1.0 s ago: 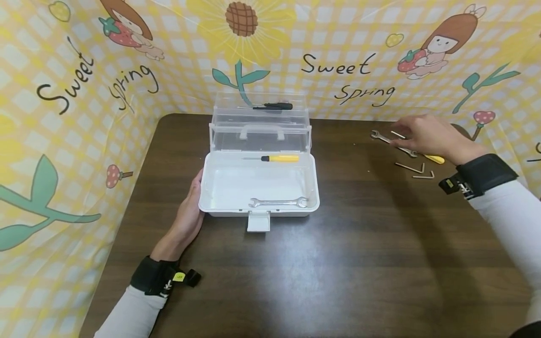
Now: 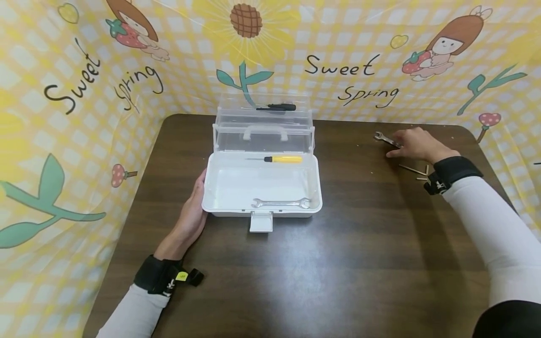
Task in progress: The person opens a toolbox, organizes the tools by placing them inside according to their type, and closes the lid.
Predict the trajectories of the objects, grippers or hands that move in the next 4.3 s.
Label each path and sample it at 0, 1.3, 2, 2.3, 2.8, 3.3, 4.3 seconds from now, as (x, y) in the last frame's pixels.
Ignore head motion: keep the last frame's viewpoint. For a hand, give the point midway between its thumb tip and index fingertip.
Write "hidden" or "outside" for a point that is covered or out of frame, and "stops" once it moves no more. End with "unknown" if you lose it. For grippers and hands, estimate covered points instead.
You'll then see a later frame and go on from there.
small silver wrench: (394, 144) (391, 146) (393, 146) (392, 147) (384, 149) (371, 154) (339, 168)
right hand: (379, 146) (382, 150) (383, 150) (381, 150) (375, 154) (362, 158) (332, 173)

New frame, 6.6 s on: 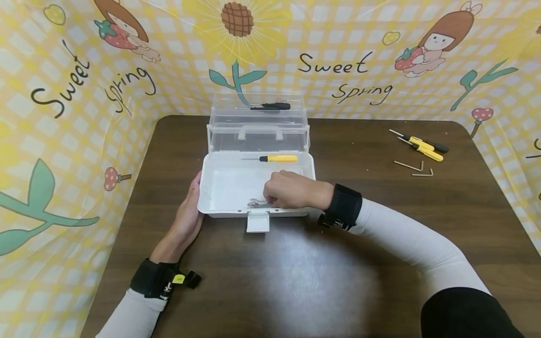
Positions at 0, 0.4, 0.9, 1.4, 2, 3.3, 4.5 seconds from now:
right hand: (267, 202) (268, 203) (266, 204) (259, 203) (275, 192) (377, 161) (397, 167)

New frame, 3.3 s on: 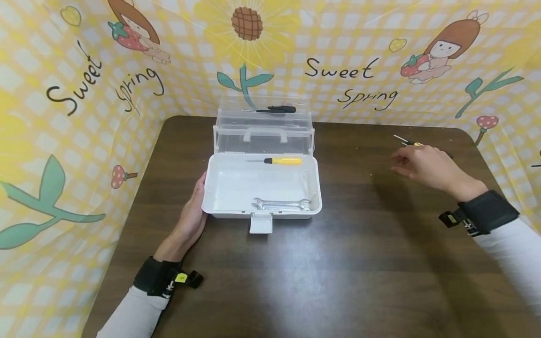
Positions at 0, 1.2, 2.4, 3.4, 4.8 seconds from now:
long hex key: hidden (408, 170) (408, 170) (406, 171) (326, 128)
right hand: (381, 166) (401, 173) (400, 173) (397, 176) (327, 130)

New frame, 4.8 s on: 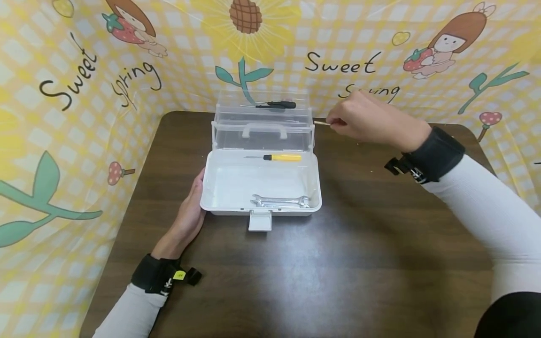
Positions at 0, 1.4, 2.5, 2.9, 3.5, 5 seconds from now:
long hex key: (326, 124) (284, 120) (287, 125) stops
right hand: (327, 126) (275, 121) (286, 115) (304, 117) (365, 122) (413, 173)

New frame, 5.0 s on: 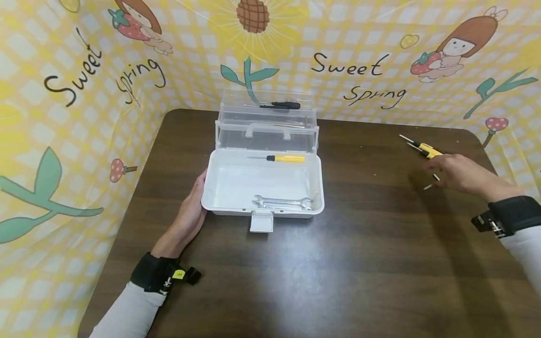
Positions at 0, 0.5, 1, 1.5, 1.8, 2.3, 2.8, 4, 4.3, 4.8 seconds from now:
short hex key: (433, 184) (433, 184) (433, 184) (432, 184) (432, 185) (431, 184) (430, 182) (397, 168) (382, 156) (351, 138)
right hand: (417, 178) (413, 182) (410, 185) (413, 187) (417, 189) (415, 188) (416, 184) (383, 171) (367, 159) (337, 139)

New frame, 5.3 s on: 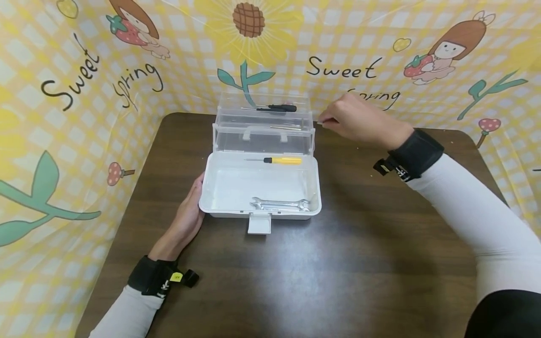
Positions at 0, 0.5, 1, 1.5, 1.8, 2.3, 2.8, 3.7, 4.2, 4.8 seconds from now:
short hex key: (324, 123) (300, 117) (286, 121) (285, 122) (285, 124) (290, 125) stops
right hand: (311, 126) (296, 119) (281, 126) (279, 128) (279, 127) (285, 120) (324, 106) (407, 132) (417, 150) (417, 158)

